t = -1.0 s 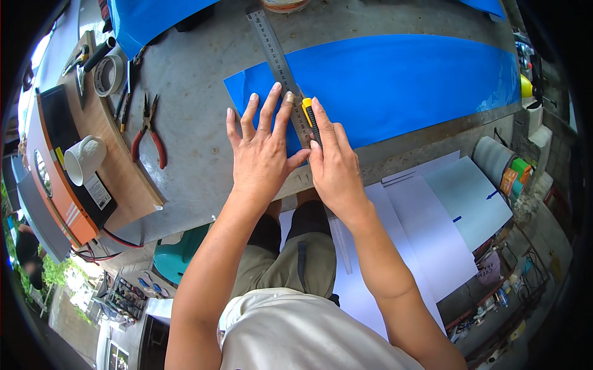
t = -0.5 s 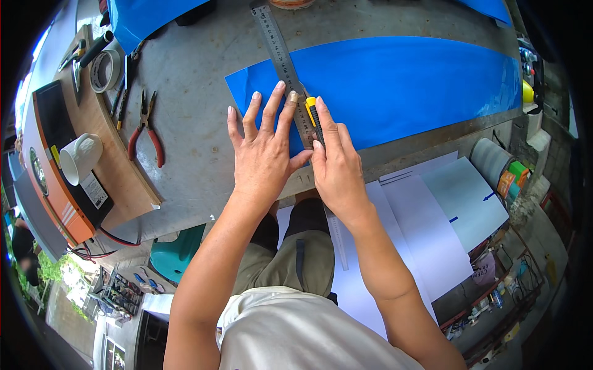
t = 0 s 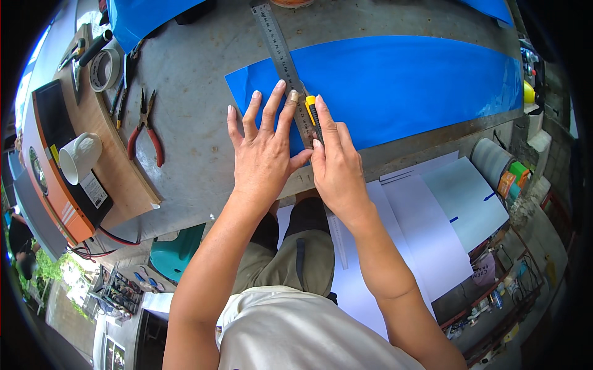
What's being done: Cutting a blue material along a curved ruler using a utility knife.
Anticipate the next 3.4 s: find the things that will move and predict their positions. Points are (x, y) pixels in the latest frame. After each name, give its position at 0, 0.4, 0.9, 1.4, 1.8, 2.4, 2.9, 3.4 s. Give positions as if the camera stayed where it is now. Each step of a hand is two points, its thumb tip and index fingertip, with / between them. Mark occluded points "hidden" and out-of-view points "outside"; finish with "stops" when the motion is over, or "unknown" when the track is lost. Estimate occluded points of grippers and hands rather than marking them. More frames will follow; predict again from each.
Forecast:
yellow and black utility knife: (314, 116) (312, 112) (328, 165) (333, 184) (334, 188) (353, 201) (365, 233) (395, 67)
long steel ruler: (306, 129) (306, 130) (310, 143) (313, 149) (313, 150) (314, 158) (326, 184) (386, 90)
right hand: (317, 145)/(324, 99) (317, 144)/(321, 97) (331, 194)/(336, 151) (336, 212)/(340, 172) (337, 215)/(341, 175) (347, 211)/(355, 192) (360, 238)/(367, 228) (408, 90)/(408, 76)

